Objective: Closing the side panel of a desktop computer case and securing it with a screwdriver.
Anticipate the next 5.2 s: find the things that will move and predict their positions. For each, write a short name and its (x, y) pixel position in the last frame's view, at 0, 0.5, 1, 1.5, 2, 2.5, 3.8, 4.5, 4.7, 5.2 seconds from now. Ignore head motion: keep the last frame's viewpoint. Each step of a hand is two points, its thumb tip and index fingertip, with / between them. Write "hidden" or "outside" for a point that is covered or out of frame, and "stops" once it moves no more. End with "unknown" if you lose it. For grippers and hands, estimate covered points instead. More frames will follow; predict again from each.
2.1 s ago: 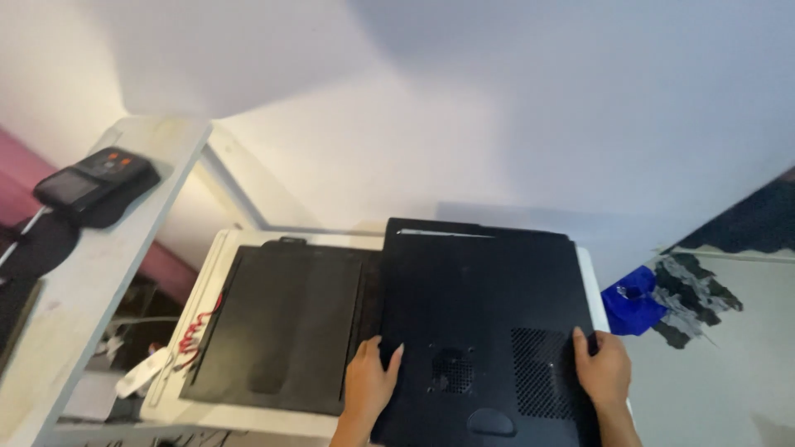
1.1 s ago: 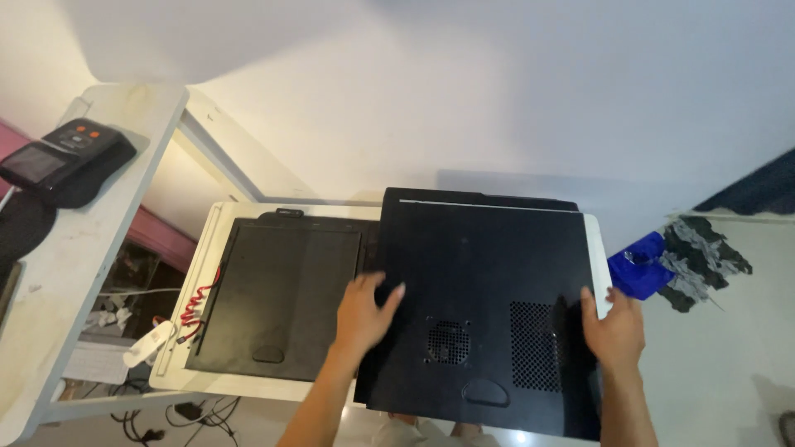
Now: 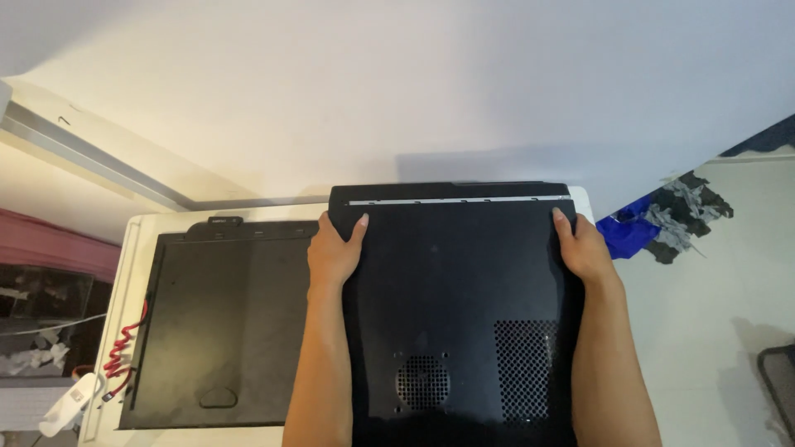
left hand: (362, 216)/(326, 216) (370, 214)/(329, 198) (431, 202)/(406, 180) (420, 187)/(407, 184) (402, 179)/(391, 166) outside/(308, 416) outside/(316, 441) outside/(312, 440) outside/(307, 445) (142, 412)/(128, 416)
right hand: (557, 210)/(567, 221) (552, 196)/(580, 190) (466, 192)/(478, 179) (464, 181)/(479, 184) (502, 164)/(498, 169) outside/(616, 424) outside/(630, 439) (528, 362)/(517, 379) (510, 348)/(508, 394) (492, 335)/(488, 379)

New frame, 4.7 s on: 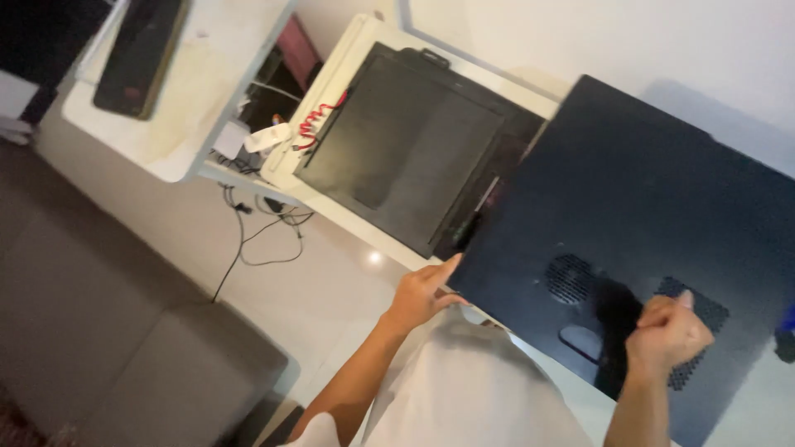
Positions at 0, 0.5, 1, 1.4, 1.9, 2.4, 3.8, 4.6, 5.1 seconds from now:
small metal screw: hidden hidden hidden hidden (554, 235) (518, 253) stops
left hand: (467, 301)/(460, 256) (316, 168)/(304, 165) (298, 147)/(294, 150) (322, 153)/(325, 154) (552, 235)/(557, 217) (300, 150)/(296, 144) (304, 150)/(283, 150) (294, 154)/(296, 153) (495, 231)/(497, 226)
right hand: (681, 294)/(646, 325) (672, 275)/(629, 306) (664, 270)/(620, 300) (659, 270)/(619, 299) (651, 273)/(617, 301) (654, 269)/(623, 302) (647, 265)/(628, 303) (648, 264)/(614, 294) (644, 262)/(610, 295)

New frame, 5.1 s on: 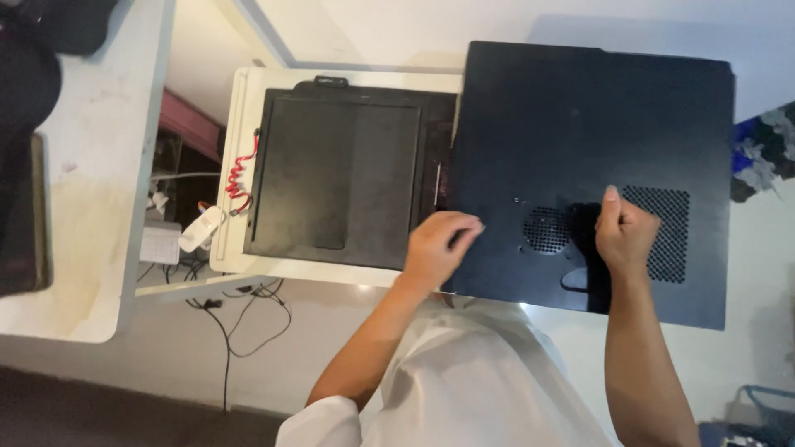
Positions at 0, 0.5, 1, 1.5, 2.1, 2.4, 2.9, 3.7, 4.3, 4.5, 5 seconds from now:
black and green screwdriver: (437, 196) (437, 196) (439, 210) (415, 193) (573, 280) (589, 291) (553, 293) (544, 284) (562, 295) (594, 313) (678, 390)
small metal screw: (501, 230) (501, 230) (501, 230) (501, 230) (501, 230) (503, 226) (501, 218) (512, 229) (529, 241) (564, 252) (656, 329)
left hand: (474, 224)/(473, 219) (426, 196)/(422, 192) (439, 217)/(428, 213) (423, 208)/(414, 206) (528, 284)/(523, 262) (508, 240)/(507, 229) (502, 221)/(510, 218) (518, 226)/(519, 232) (545, 230)/(546, 233) (587, 246)/(588, 246) (695, 335)/(691, 342)
right hand: (616, 188)/(601, 231) (677, 239)/(636, 275) (679, 258)/(637, 290) (662, 265)/(626, 296) (555, 282)/(543, 278) (571, 290)/(559, 290) (549, 309)/(537, 298) (544, 298)/(530, 287) (559, 309)/(554, 295) (588, 330)/(585, 317) (684, 404)/(673, 396)

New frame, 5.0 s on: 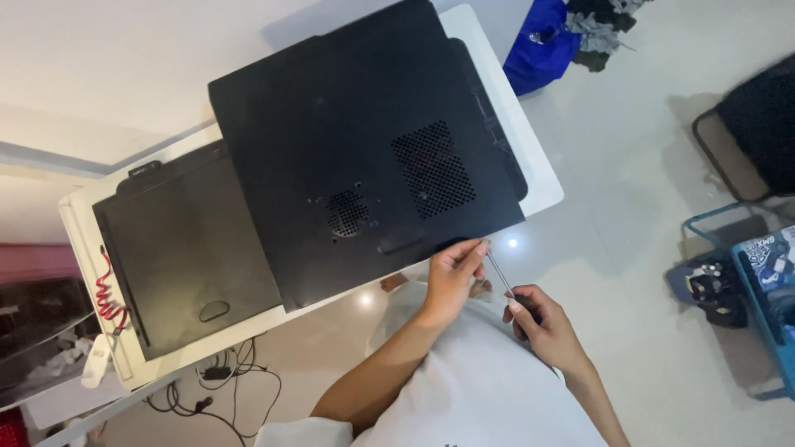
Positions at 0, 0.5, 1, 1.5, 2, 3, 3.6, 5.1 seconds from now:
black and green screwdriver: (511, 293) (523, 292) (519, 287) (520, 290) (519, 289) (527, 293) (530, 290) (524, 288)
left hand: (483, 246)/(489, 251) (503, 249)/(503, 237) (498, 246)/(499, 236) stops
right hand: (512, 304)/(507, 300) (526, 296)/(514, 299) (522, 292)/(509, 295) (526, 289)/(516, 301) (517, 295)/(520, 306) (528, 301)/(524, 308) (531, 299)/(526, 303) (529, 293)/(520, 310)

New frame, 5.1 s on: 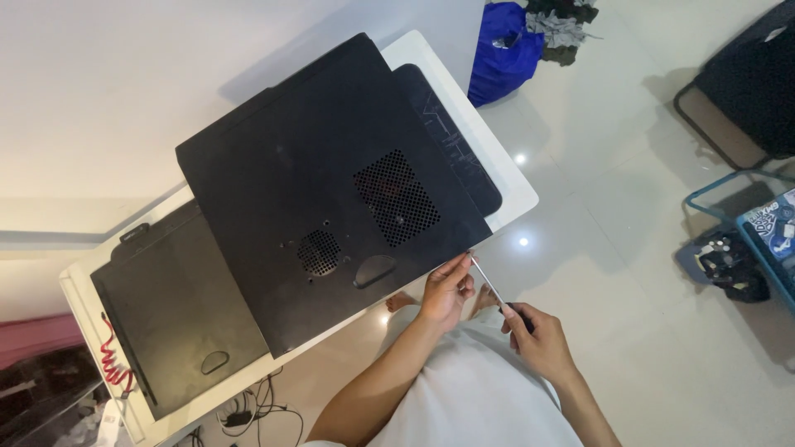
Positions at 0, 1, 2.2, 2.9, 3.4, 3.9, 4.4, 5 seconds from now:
right hand: (507, 309)/(502, 327) (500, 312)/(505, 319) (515, 327)/(507, 326) (528, 324)/(509, 326) (523, 322)/(512, 328) (525, 325)/(513, 330) (519, 331)/(530, 323) (524, 324)/(516, 325)

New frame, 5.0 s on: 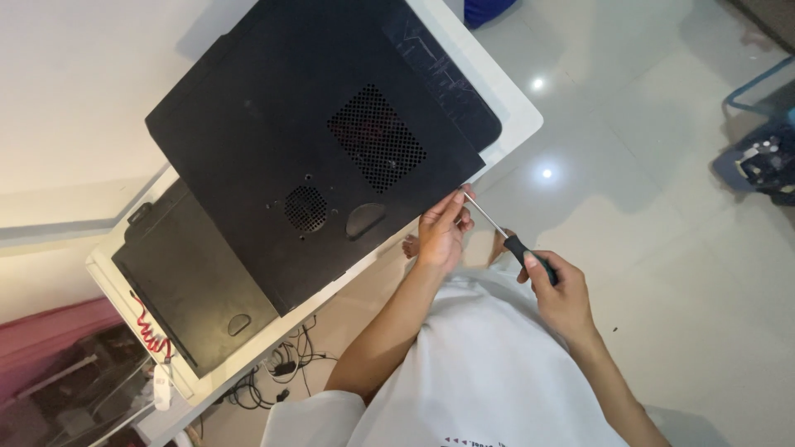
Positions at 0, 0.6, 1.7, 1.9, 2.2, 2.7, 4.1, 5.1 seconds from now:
right hand: (528, 259)/(520, 261) (537, 259)/(526, 264) (535, 255)/(524, 259) (540, 254)/(522, 263) (539, 250)/(521, 269) (532, 259)/(531, 253) stops

